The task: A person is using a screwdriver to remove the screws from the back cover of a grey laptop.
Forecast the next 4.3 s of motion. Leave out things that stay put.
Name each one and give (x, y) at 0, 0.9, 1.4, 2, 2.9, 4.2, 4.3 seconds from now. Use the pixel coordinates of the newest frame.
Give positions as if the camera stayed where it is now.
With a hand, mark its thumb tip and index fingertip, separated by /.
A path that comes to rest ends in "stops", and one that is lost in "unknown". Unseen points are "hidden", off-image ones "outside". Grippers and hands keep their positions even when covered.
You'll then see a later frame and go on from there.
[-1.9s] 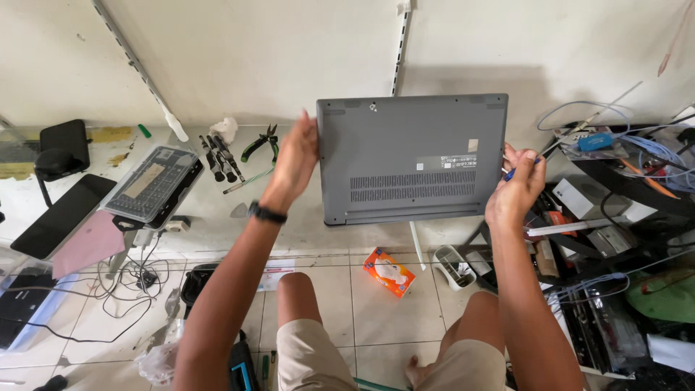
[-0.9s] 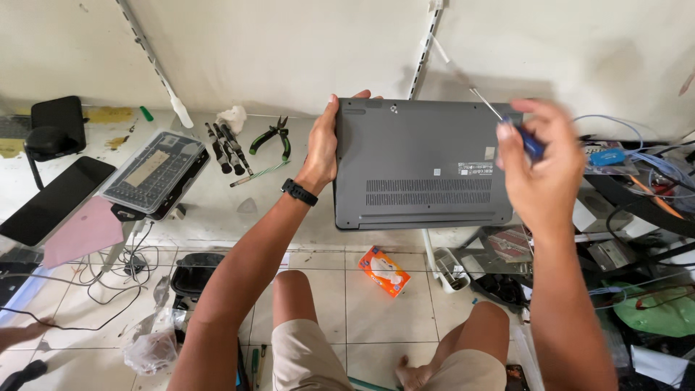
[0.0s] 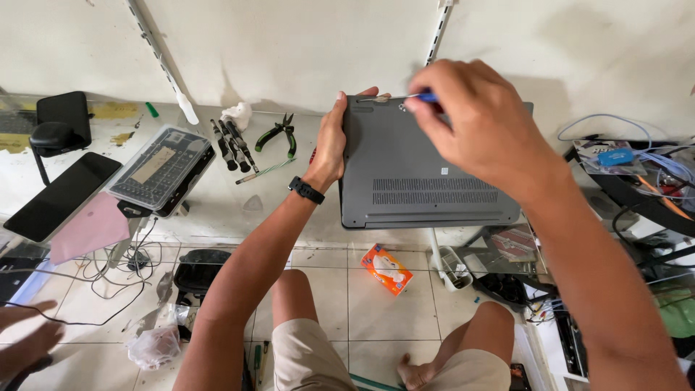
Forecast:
blue-handled screwdriver: (404, 98) (381, 82) (375, 92) (381, 89) (386, 85) hidden hidden
left hand: (344, 96)/(380, 97) (344, 97)/(376, 95) (344, 98)/(376, 96) (343, 100)/(374, 97) (344, 98)/(374, 98) (348, 111)/(368, 97) (354, 117)/(367, 102)
right hand: (414, 106)/(422, 102) (396, 85)/(384, 66) (388, 81)/(386, 65) (378, 71)/(404, 57) (407, 83)/(390, 66) (429, 105)/(403, 90) (405, 98)/(412, 86)

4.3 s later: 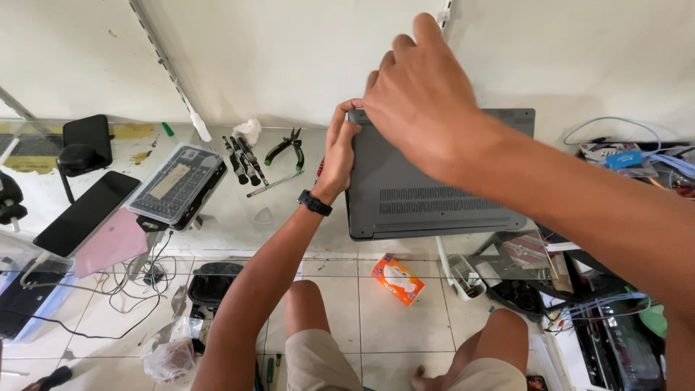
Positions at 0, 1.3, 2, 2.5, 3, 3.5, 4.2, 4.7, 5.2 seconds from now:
blue-handled screwdriver: hidden (421, 55) (376, 104) (396, 91) (365, 107) (430, 78) (469, 117) (457, 115) (435, 108)
left hand: (355, 130)/(367, 115) (350, 127)/(359, 126) (351, 121)/(363, 116) (353, 115)/(361, 118) (346, 110)/(358, 112) (362, 120)/(368, 107) (371, 125)/(383, 116) stops
right hand: (402, 111)/(408, 99) (405, 99)/(388, 100) (442, 92)/(426, 96) (440, 89)/(434, 90) (380, 125)/(383, 128) (465, 113)/(445, 97) (492, 120)/(500, 122) (474, 124)/(482, 122) (444, 111)/(481, 108)

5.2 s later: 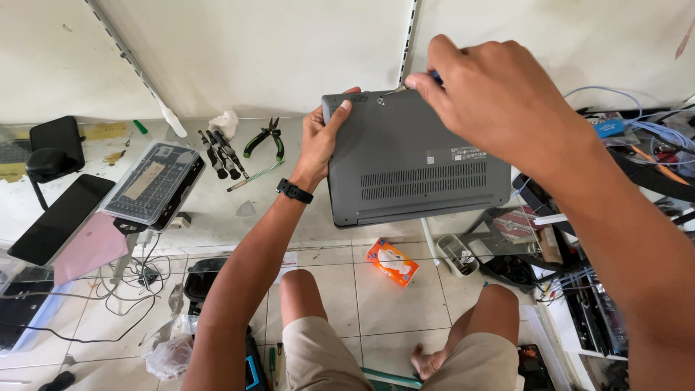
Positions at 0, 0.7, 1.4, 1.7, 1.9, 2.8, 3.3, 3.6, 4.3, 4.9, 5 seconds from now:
blue-handled screwdriver: (408, 87) (408, 85) (414, 80) (413, 80) (416, 72) (423, 76) (440, 64) (450, 56) (474, 38) (436, 80) (432, 89)
right hand: (418, 89)/(456, 84) (419, 62)/(435, 64) (424, 70)/(413, 56) (415, 55)/(435, 62) (414, 83)/(424, 59) (457, 75)/(427, 61) (436, 98)/(422, 75) (432, 90)/(421, 85) (442, 92)/(434, 88) (452, 82)/(457, 88) (450, 96)/(456, 101)

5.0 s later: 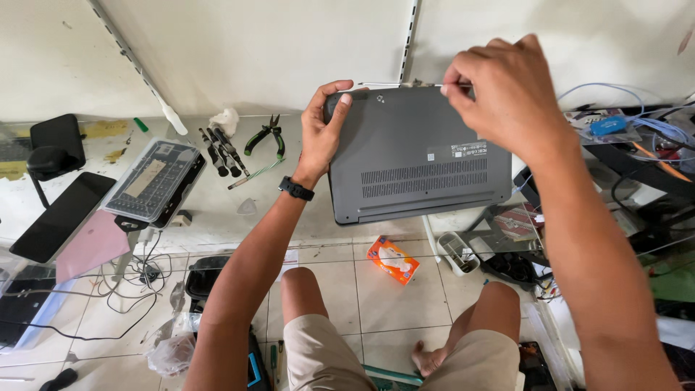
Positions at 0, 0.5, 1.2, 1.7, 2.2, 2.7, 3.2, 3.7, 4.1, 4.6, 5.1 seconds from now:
grey laptop: (418, 153) (418, 153) (418, 155) (420, 150) (422, 150) (421, 150) (423, 151) (428, 155) (429, 157) stops
blue-handled screwdriver: (433, 85) (429, 99) (372, 101) (538, 50) (545, 85) (543, 79) (540, 80) (533, 69) (535, 70) (531, 71) (524, 72)
left hand: (348, 103)/(351, 93) (347, 102)/(350, 101) (347, 97)/(352, 94) (351, 106)/(341, 78) (351, 104)/(342, 78) (352, 104)/(344, 79) (355, 106)/(345, 80) (359, 109)/(348, 81) stops
right hand: (452, 92)/(458, 97) (441, 109)/(444, 111) (379, 120)/(375, 123) (553, 77)/(556, 37) (579, 78)/(587, 88) (565, 71)/(578, 79) (562, 73)/(574, 75) (553, 68)/(556, 62) (547, 62)/(550, 56) (526, 58)/(548, 65) (544, 67)/(542, 46)

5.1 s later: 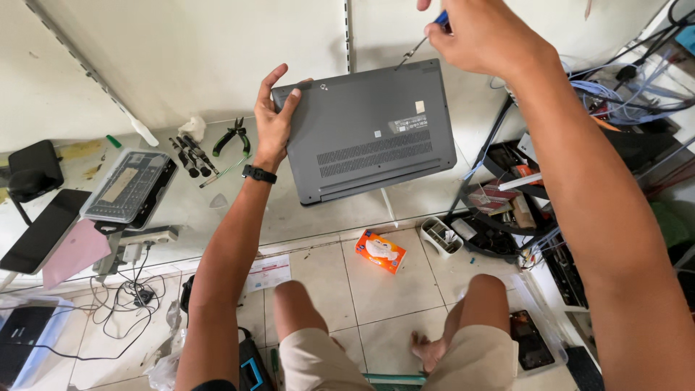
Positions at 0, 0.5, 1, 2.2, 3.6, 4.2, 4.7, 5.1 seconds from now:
blue-handled screwdriver: (421, 41) (418, 41) (416, 43) (416, 43) (410, 56) (408, 66) (395, 83) (347, 81)
left hand: (299, 93)/(288, 71) (300, 95)/(289, 71) (297, 94)/(287, 70) (360, 96)/(320, 93) (351, 94)/(323, 91) (331, 81)/(331, 68) (325, 75)/(327, 77) (327, 77)/(329, 76)
right hand: (435, 35)/(430, 18) (412, 35)/(434, 31) (427, 31)/(461, 37) (433, 37)/(425, 26) (469, 48)/(448, 56) (416, 78)/(418, 79) (403, 95)/(405, 98) (352, 95)/(353, 99)

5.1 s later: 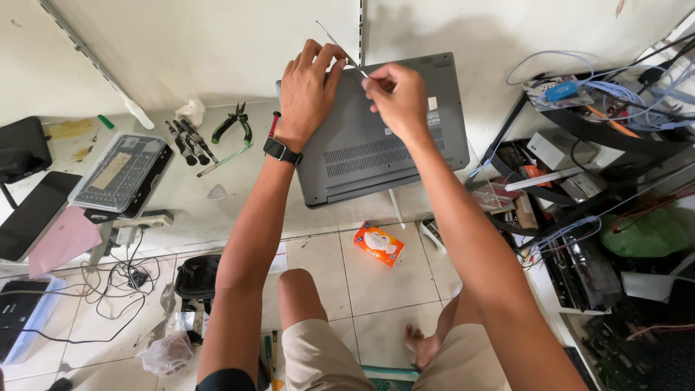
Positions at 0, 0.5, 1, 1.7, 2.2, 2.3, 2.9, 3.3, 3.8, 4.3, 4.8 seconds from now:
blue-handled screwdriver: (362, 72) (438, 61) (522, 30) (513, 36) (508, 27) (504, 28) (505, 29) (504, 21) stops
left hand: (341, 66)/(343, 65) (348, 74)/(340, 69) (360, 80)/(341, 74) stops
right hand: (366, 87)/(368, 92) (440, 67)/(441, 76) (542, 19)/(548, 19) (531, 27)/(541, 30) (515, 9)/(536, 32) (517, 31)/(516, 27) (523, 8)/(526, 14) (519, 15)/(518, 1) (502, 5)/(523, 12) (514, 15)/outside (500, 13)/(516, 7)

